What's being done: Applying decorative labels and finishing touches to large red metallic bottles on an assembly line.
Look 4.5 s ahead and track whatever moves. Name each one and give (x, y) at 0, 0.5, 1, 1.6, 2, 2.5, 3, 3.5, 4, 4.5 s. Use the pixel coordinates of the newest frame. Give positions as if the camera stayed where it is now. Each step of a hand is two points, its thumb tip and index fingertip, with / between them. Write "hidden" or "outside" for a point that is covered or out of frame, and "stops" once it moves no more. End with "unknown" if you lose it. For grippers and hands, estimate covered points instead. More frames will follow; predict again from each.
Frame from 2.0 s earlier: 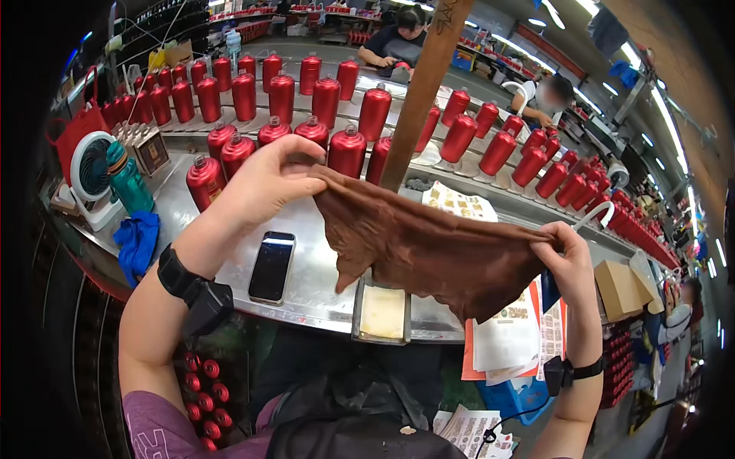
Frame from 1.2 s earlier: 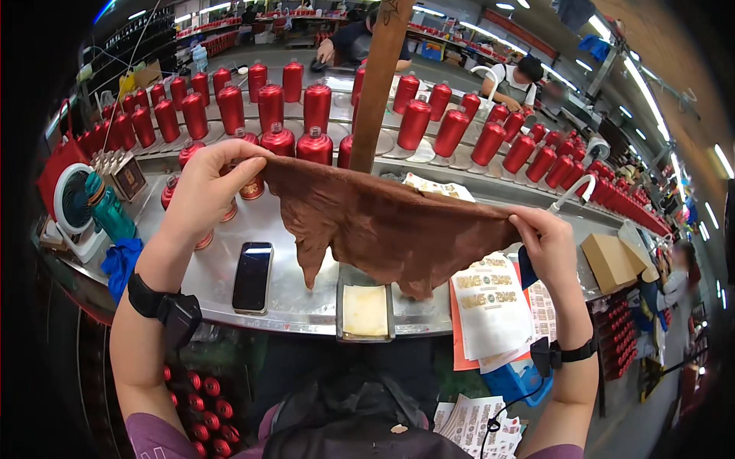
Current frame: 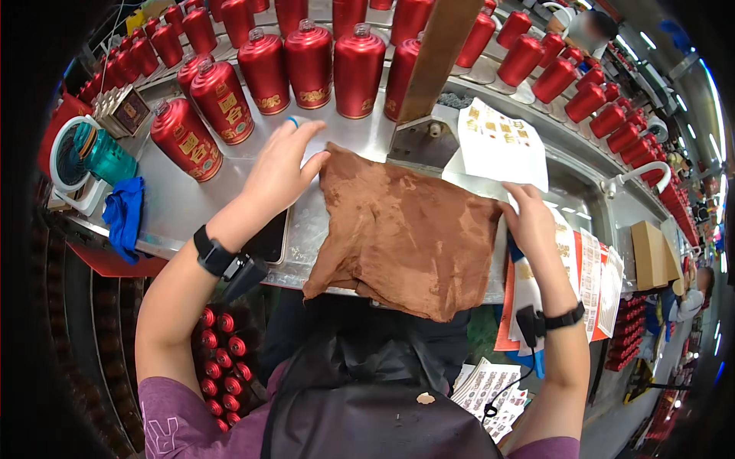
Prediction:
brown cloth: (404, 235) (402, 230) (410, 232) (417, 239) (424, 210) (411, 206) (397, 201) (429, 204) (437, 198) (443, 206)
blue scraper card: (514, 248) hidden hidden hidden (534, 258) (504, 254) (483, 251) (458, 247) (426, 242) (443, 264)
left hand: (320, 154)/(319, 128) (313, 301)/(336, 267) (339, 292)/(345, 256) (318, 283)/(327, 269) (333, 169)/(337, 171) (342, 181)/(337, 161) (345, 236)/(360, 188) (328, 204)/(330, 189) (378, 222)/(389, 165) (422, 167)/(419, 161)
right hand: (504, 204)/(507, 187) (449, 320)/(450, 288) (437, 322)/(450, 283) (505, 308)/(499, 287) (512, 217)/(504, 216) (487, 219)/(498, 200) (450, 226)/(456, 193) (341, 206)/(344, 202) (422, 192)/(414, 190) (424, 221)/(416, 226)

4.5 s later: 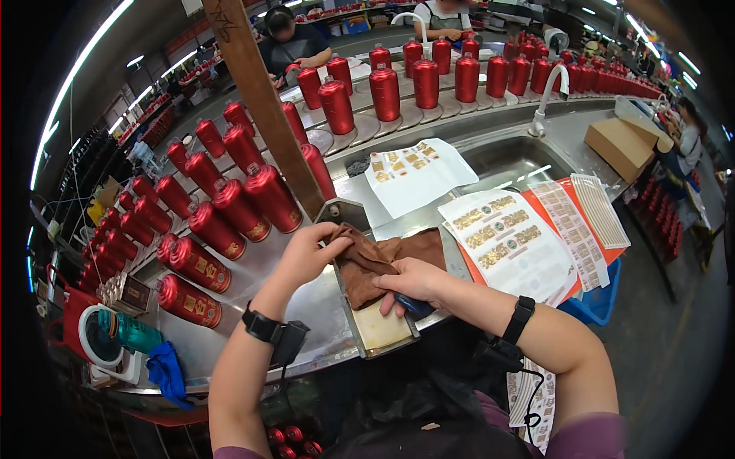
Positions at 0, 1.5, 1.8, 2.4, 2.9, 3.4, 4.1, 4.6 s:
brown cloth: (385, 262) (397, 259) (374, 246) (384, 266) (378, 263) (378, 268) (372, 275) (371, 271)
blue scraper card: (413, 305) hidden hidden (438, 293) (436, 286) (434, 279) (433, 283) (445, 279)
left hand: (348, 244)/(347, 240) (384, 298)/(390, 261) (383, 317)/(378, 278) (383, 273)/(371, 258) (376, 283)/(365, 284) (370, 290)/(360, 273) (351, 293)/(357, 278) (343, 310)/(365, 281)
right hand: (375, 282)/(376, 289) (447, 268)/(432, 253) (382, 284)/(356, 270) (392, 271)/(384, 253) (387, 244)/(368, 233) (390, 260)/(376, 248) (393, 269)/(366, 261) (403, 272)/(380, 269)

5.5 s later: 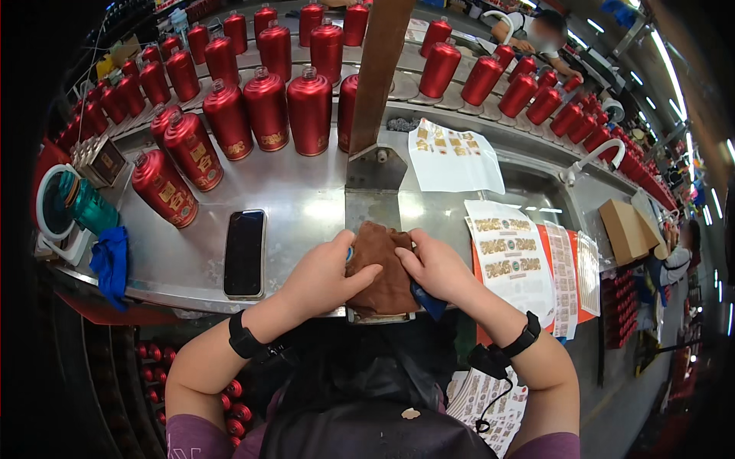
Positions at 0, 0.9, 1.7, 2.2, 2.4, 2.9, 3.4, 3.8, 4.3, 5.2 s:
brown cloth: (380, 270) (376, 274) (377, 276) (379, 277) (382, 281) (383, 316) stops
red metallic bottle: (544, 104) (544, 104) (544, 104) (544, 104) (544, 104) (544, 104) (452, 46) (482, 101) (386, 243) (370, 230)
blue scraper card: (428, 302) (421, 311) hidden hidden hidden (463, 95) (464, 95) (533, 148) (439, 258) (450, 241)
left hand: (369, 267)/(357, 249) (356, 264)/(350, 261) (374, 300)/(376, 258) (367, 291)/(372, 253) (369, 301)/(373, 256) (409, 302)/(419, 261) (409, 302)/(419, 264) (388, 219)/(384, 169) (389, 237)/(360, 200) (369, 228)/(345, 192)
right hand: (398, 252)/(409, 245) (395, 257)/(399, 237) (393, 303)/(397, 268) (399, 302)/(399, 267) (423, 288)/(412, 248) (439, 69)/(468, 63) (445, 71)/(471, 56) (476, 110)/(480, 87) (384, 204)/(384, 207) (405, 196)/(402, 191)

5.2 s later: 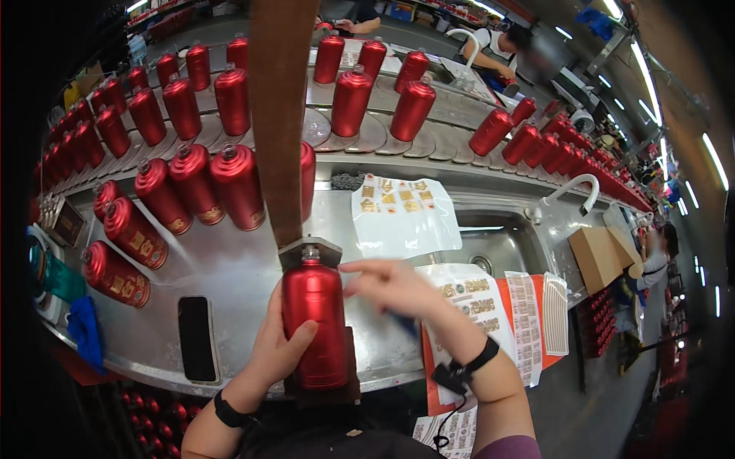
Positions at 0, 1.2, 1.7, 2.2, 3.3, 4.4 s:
gold character decal: (424, 197) (428, 201) (452, 198) (470, 230) (339, 316) (266, 290)
blue scraper card: (403, 322) (462, 222) (478, 221) hidden (439, 322) (353, 324)
left hand: (312, 323)/(288, 276) (300, 327)/(295, 281) (298, 325)/(293, 279) (296, 320)/(281, 273) (316, 321)/(286, 269) (319, 328)/(286, 266)
right hand: (351, 281)/(352, 265) (444, 209)/(455, 209) (471, 196)/(472, 197) (477, 251)/(483, 246) (406, 325)/(385, 308) (312, 282)/(310, 264)

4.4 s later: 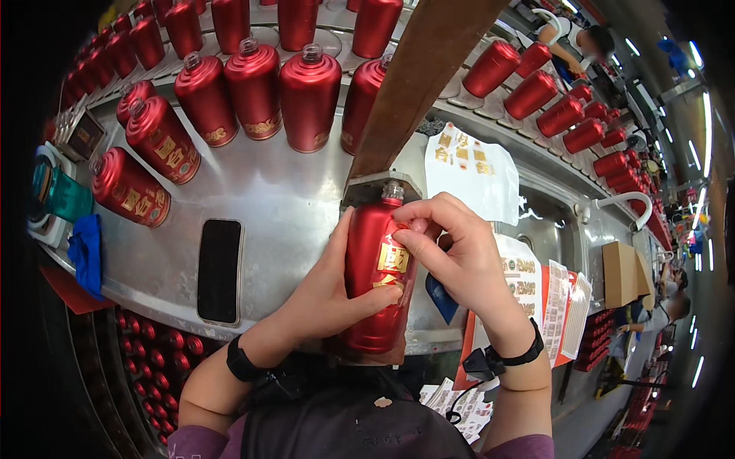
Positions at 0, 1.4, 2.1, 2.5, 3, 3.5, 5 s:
gold character decal: (393, 259) (377, 268) (376, 268) (375, 267) (372, 270) (370, 267) (379, 264)
blue scraper card: (442, 297) (422, 347) (419, 353) (417, 351) (415, 355) hidden (420, 348)
left hand: (396, 295)/(358, 208) (379, 300)/(356, 211) (384, 251)/(360, 204) (388, 219)/(378, 197) (385, 227)/(376, 200) (376, 218)/(379, 201) (381, 299)/(364, 219)
right hand: (402, 238)/(402, 216) (385, 303)/(405, 240) (381, 306)/(402, 241) (382, 300)/(401, 240) (381, 305)/(400, 242) (383, 296)/(397, 241) (386, 303)/(404, 243)

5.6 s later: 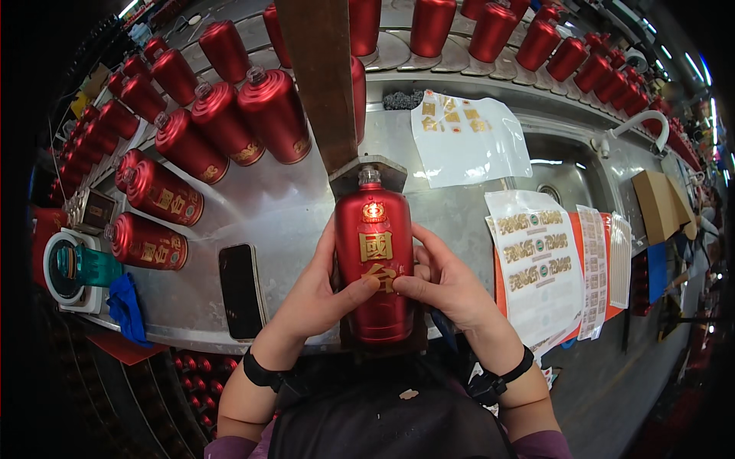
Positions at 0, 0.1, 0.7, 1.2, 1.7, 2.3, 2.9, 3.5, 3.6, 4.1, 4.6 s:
left hand: (376, 280)/(349, 208) (373, 280)/(347, 208) (368, 242)/(361, 207) (374, 287)/(351, 217) (375, 287)/(354, 216) (378, 286)/(358, 218) (376, 272)/(361, 219) (389, 288)/(364, 219) (390, 289)/(365, 219) (380, 285)/(361, 218) (368, 264)/(362, 215)
right hand: (393, 283)/(403, 222) (393, 283)/(401, 222) (396, 272)/(401, 222) (390, 286)/(403, 221) (389, 283)/(403, 220) (387, 285)/(398, 220) (390, 280)/(397, 221) (404, 263)/(402, 228) (401, 265)/(402, 226) (397, 274)/(402, 224) (391, 282)/(400, 222)

